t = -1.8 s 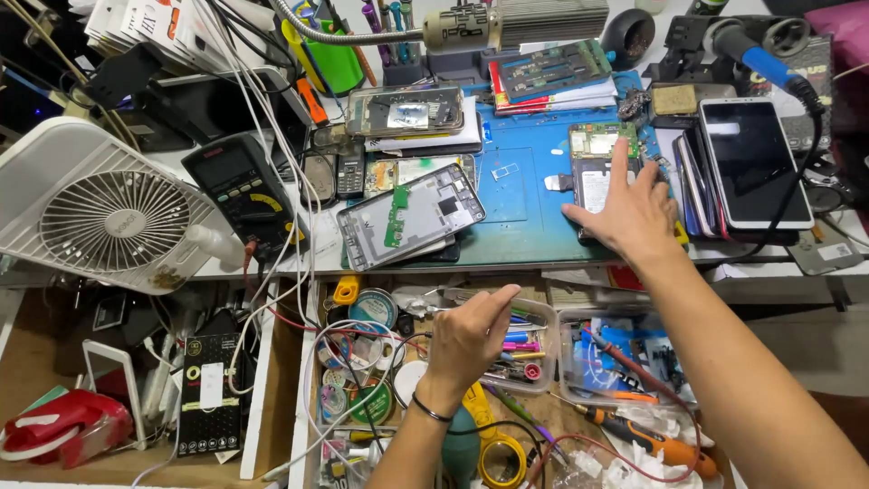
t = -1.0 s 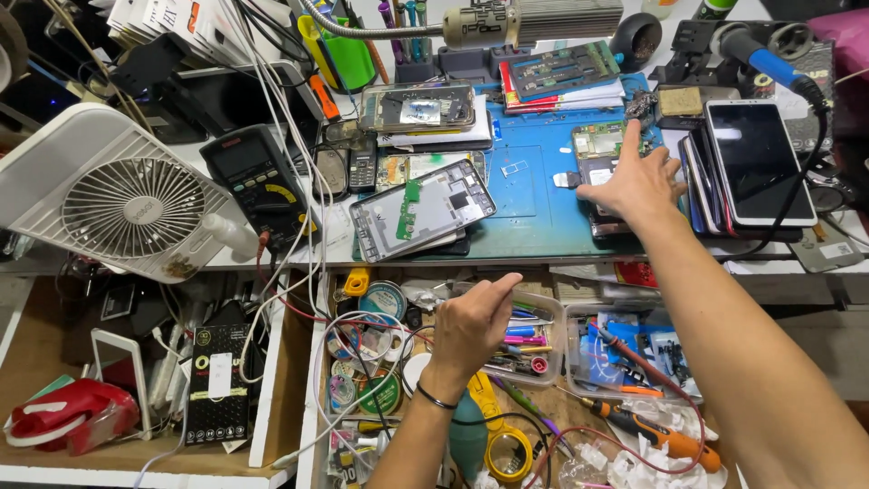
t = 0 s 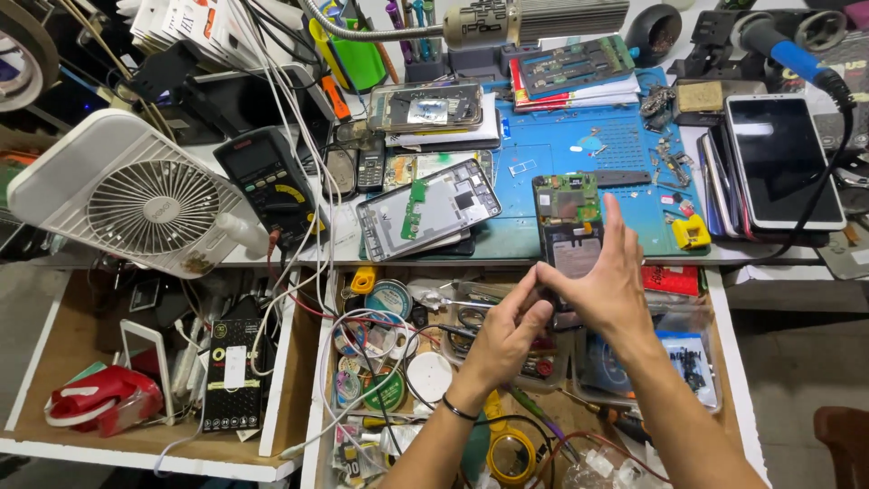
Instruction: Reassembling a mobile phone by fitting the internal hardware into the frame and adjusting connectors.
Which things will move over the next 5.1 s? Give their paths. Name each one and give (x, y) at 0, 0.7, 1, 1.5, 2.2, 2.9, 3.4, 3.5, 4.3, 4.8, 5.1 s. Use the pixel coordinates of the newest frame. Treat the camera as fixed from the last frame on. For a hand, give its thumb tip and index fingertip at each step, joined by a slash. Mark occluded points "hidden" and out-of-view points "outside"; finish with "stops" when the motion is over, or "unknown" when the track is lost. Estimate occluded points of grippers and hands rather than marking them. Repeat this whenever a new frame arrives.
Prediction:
opened phone with exposed battery and green circuit board: (572, 244) (577, 272) (578, 272) (586, 265) (583, 259) (579, 265) (573, 271) stops
left hand: (546, 307)/(541, 270) (557, 316)/(558, 301) (539, 308)/(541, 327) (489, 294)/(508, 262) (447, 299)/(463, 324) (478, 300)/(501, 309) (535, 304)/(543, 291) (534, 305)/(542, 293) (534, 303)/(544, 287) (542, 306)/(549, 289) (539, 308)/(547, 293)
right hand: (538, 270)/(614, 192) (600, 277)/(584, 264) (599, 271)/(587, 260) (611, 264)/(601, 254) (607, 263)/(623, 229) (608, 271)/(624, 234) (594, 280)/(617, 235) (595, 279)/(620, 233) (591, 287)/(608, 239) (600, 283)/(600, 242) (603, 285)/(601, 244)

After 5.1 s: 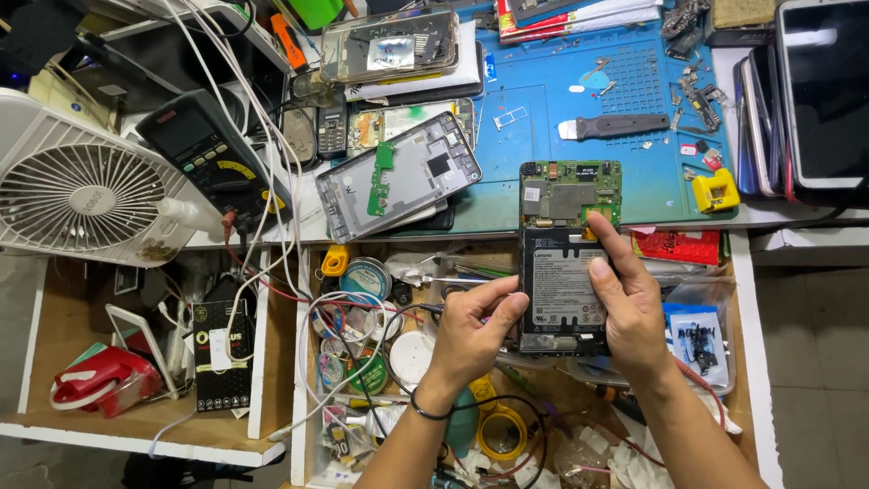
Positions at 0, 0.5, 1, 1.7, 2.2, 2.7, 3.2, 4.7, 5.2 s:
opened phone with exposed battery and green circuit board: (570, 257) (557, 260) (535, 277) (593, 233) (601, 226) (595, 222) stops
left hand: (523, 298)/(534, 278) (523, 293)/(503, 237) (511, 313)/(503, 229) (478, 276)/(472, 259) (445, 262)/(448, 249) (482, 277)/(494, 265) (474, 284)/(482, 272) (561, 124)/(588, 116) (534, 242)/(513, 250)
right hand: (603, 264)/(603, 214) (581, 269)/(577, 222) (560, 293)/(543, 246) (607, 242)/(606, 196) (623, 227)/(611, 224) (618, 218)/(603, 219) (612, 220)/(597, 218) (605, 238)/(635, 180) (605, 236)/(633, 177)

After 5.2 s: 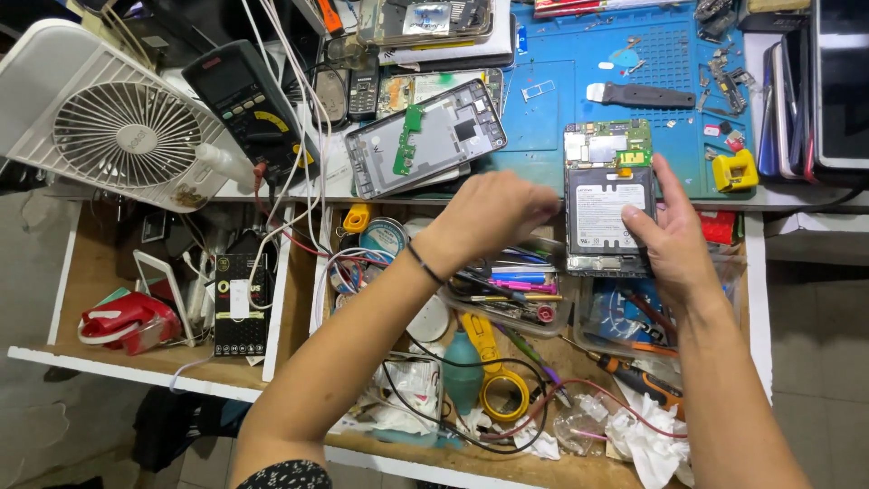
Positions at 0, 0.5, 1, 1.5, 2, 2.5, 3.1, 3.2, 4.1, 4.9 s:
left hand: (553, 214)/(532, 220) (499, 302)/(506, 282) (492, 254)/(501, 241) (501, 244)/(511, 235) (472, 238)/(519, 223) (513, 237)/(461, 248) (506, 300)/(501, 288) (502, 294)/(499, 285) (469, 228)/(480, 216) (480, 264)/(493, 256)

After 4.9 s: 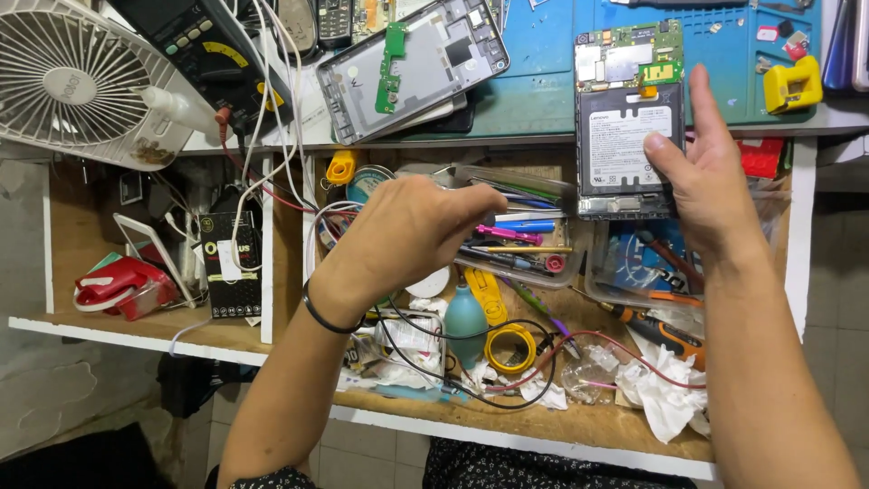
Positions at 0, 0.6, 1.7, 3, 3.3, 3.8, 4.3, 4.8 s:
grey precision screwdriver: hidden hidden hidden hidden hidden (442, 208) (480, 228) (489, 223)
left hand: (479, 215)/(495, 206) (457, 223)/(469, 239) (463, 267)/(475, 273) (504, 405)/(504, 412) (531, 440)/(528, 425) (476, 203)/(502, 169) (482, 239)/(504, 234) (489, 247)/(511, 240)

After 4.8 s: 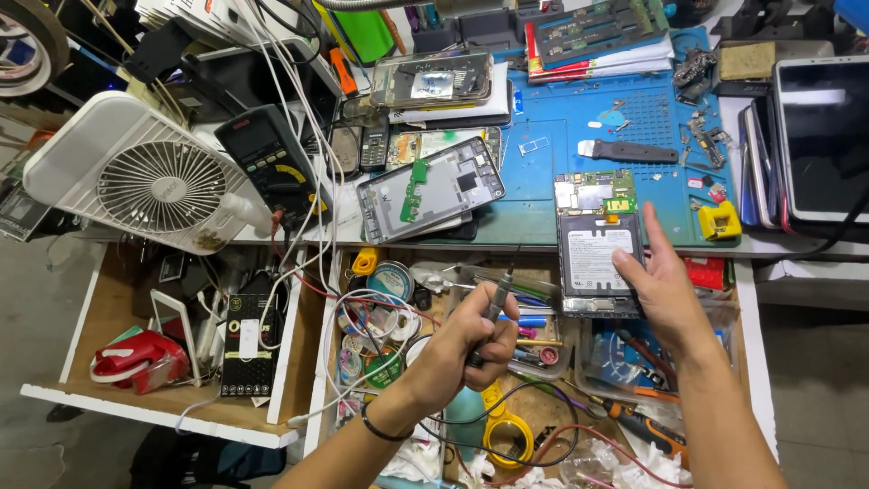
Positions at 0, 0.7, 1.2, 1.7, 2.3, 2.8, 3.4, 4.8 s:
pink precision screwdriver: (524, 331) (524, 331) (524, 331) (524, 331) (519, 322) (482, 277) (538, 338) (680, 135)
grey precision screwdriver: (492, 310) (503, 279) (468, 323) (498, 293) stops
clear plastic tray of hand tools: (513, 323) (513, 323) (513, 323) (513, 323) (513, 323) (513, 323) (510, 309) (509, 305)
left hand: (491, 329)/(509, 324) (497, 302)/(503, 270) (483, 334)/(509, 330) (484, 311)/(492, 305) (500, 325)/(486, 321) (463, 281)/(461, 289) (532, 355)/(514, 340) (681, 176)/(681, 161)

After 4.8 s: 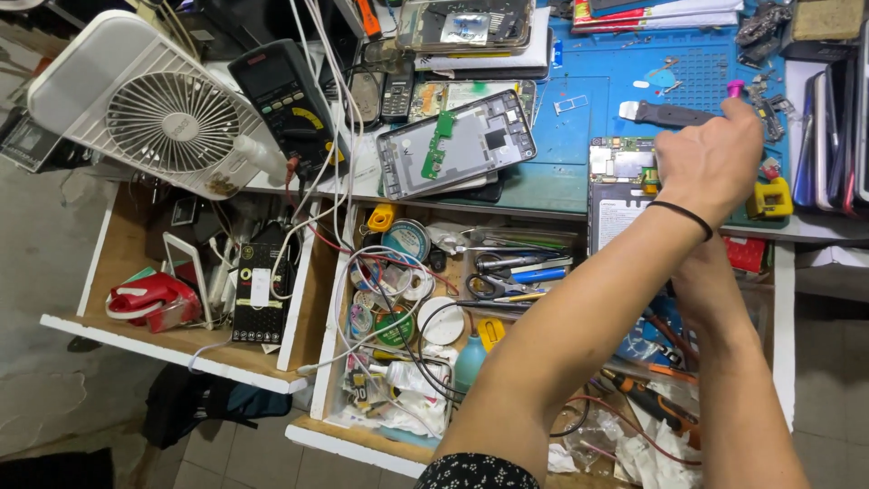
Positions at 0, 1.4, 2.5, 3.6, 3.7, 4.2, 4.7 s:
opened phone with exposed battery and green circuit board: (622, 204) (634, 211) (639, 209) (633, 213) (634, 212) (792, 162) (789, 134)
pink precision screwdriver: (735, 98) (731, 123) stops
left hand: (727, 145)/(729, 128) (472, 275)/(483, 257) (469, 249)/(485, 239) (571, 411)/(580, 413) (576, 415)/(575, 417) outside unknown
right hand: (649, 226)/(675, 181) (650, 223)/(692, 174) (660, 219)/(698, 173) (647, 226)/(691, 171) (651, 226)/(693, 173) (819, 177)/(852, 116) (835, 138)/(790, 117)

